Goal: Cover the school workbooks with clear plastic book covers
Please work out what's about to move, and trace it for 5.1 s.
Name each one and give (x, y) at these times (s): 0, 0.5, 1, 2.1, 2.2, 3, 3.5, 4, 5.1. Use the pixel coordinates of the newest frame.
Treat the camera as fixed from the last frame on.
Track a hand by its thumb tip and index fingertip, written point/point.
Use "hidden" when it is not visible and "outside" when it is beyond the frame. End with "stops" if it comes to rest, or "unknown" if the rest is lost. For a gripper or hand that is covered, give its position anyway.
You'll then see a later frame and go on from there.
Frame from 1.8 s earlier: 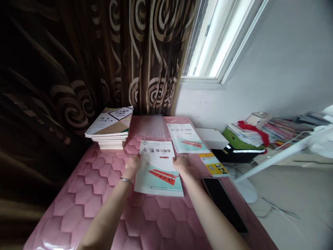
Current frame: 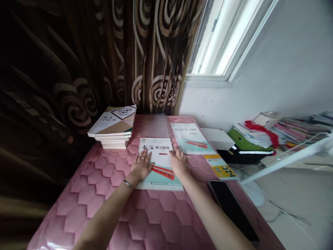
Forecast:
white and teal calligraphy workbook in clear cover: (158, 162) (158, 162) (158, 162) (157, 161) (157, 161) (157, 160) (157, 160) (157, 161) (147, 172)
left hand: (152, 164)/(150, 153) (143, 164)/(143, 155) (140, 157)/(141, 156) (147, 189)/(150, 184) (147, 187)/(149, 185) (137, 187)/(140, 188) (136, 187)/(138, 189) (133, 188)/(137, 186) (118, 168)/(111, 164)
right hand: (171, 158)/(166, 153) (171, 168)/(171, 159) (170, 154)/(172, 157) (171, 165)/(169, 163) (155, 182)/(154, 181) (176, 187)/(173, 189) (184, 188)/(181, 191) (184, 187)/(182, 185) (177, 163)/(176, 163)

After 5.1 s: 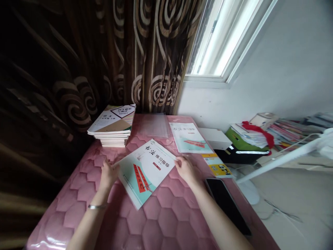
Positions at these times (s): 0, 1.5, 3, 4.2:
white and teal calligraphy workbook in clear cover: (146, 170) (155, 157) stops
left hand: (117, 166)/(111, 162) (142, 175)/(144, 174) (127, 174)/(131, 173) (148, 177)/(150, 179)
right hand: (176, 161)/(175, 162) (177, 169)/(175, 167) (184, 173)/(182, 174) (177, 150)/(171, 149)

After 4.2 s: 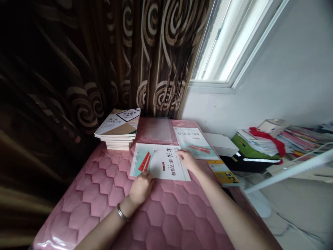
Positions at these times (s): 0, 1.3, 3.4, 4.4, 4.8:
white and teal calligraphy workbook in clear cover: (159, 161) (165, 175) (159, 168) (165, 168) (164, 168)
left hand: (152, 181)/(154, 183) (143, 169)/(145, 170) (142, 158)/(140, 159) (145, 171)/(148, 173) (144, 191)/(150, 192)
right hand: (181, 155)/(175, 153) (188, 181)/(185, 184) (182, 162)/(179, 165) (179, 162)/(179, 162) (172, 186)/(169, 186)

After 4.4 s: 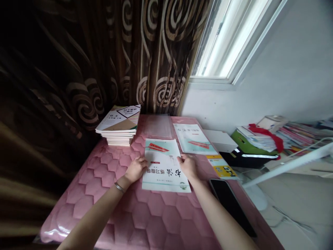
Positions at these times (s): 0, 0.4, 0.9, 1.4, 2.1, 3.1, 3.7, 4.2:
white and teal calligraphy workbook in clear cover: (164, 162) (164, 162) (164, 162) (164, 161) (164, 161) (156, 167) (154, 172) (161, 159)
left hand: (145, 165)/(149, 167) (144, 184)/(150, 184) (155, 190)/(154, 192) (146, 188)/(146, 190) (145, 188)/(146, 191) (135, 164)/(137, 161) (137, 152)/(140, 152) (140, 158)/(141, 157)
right hand: (179, 157)/(178, 157) (171, 179)/(168, 179) (155, 190)/(156, 190) (183, 190)/(181, 191) (190, 191)/(184, 190) (170, 185)/(172, 182) (178, 157)/(176, 155) (184, 150)/(183, 150)

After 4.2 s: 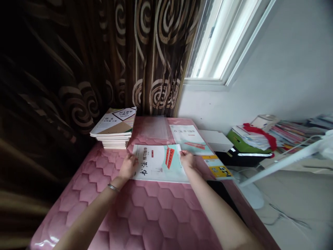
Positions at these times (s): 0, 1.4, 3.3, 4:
white and teal calligraphy workbook in clear cover: (158, 162) (157, 163) (167, 169) (160, 163)
left hand: (136, 162)/(138, 161) (133, 180)/(135, 181) (127, 174)/(130, 175) (139, 175)/(142, 173)
right hand: (181, 152)/(180, 152) (173, 183)/(171, 185) (192, 170)/(194, 177) (169, 188)/(170, 192)

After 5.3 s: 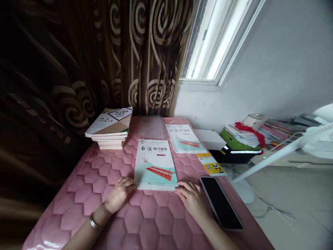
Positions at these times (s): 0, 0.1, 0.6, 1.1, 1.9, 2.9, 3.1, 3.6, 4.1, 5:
white and teal calligraphy workbook in clear cover: (156, 162) (155, 162) (156, 163) (156, 163) (155, 168) (189, 146) (191, 144) (187, 138) stops
left hand: (135, 189)/(138, 188) (135, 189)/(138, 189) (136, 188)/(138, 189) (135, 172)/(135, 170) unknown
right hand: (178, 191)/(174, 191) (179, 191)/(175, 191) (174, 177)/(176, 179) (174, 173)/(174, 176) (175, 176)/(177, 178) (205, 157)/(209, 158) (209, 153)/(213, 155) (201, 142)/(205, 143) (198, 144)/(201, 144) (203, 147)/(203, 146)

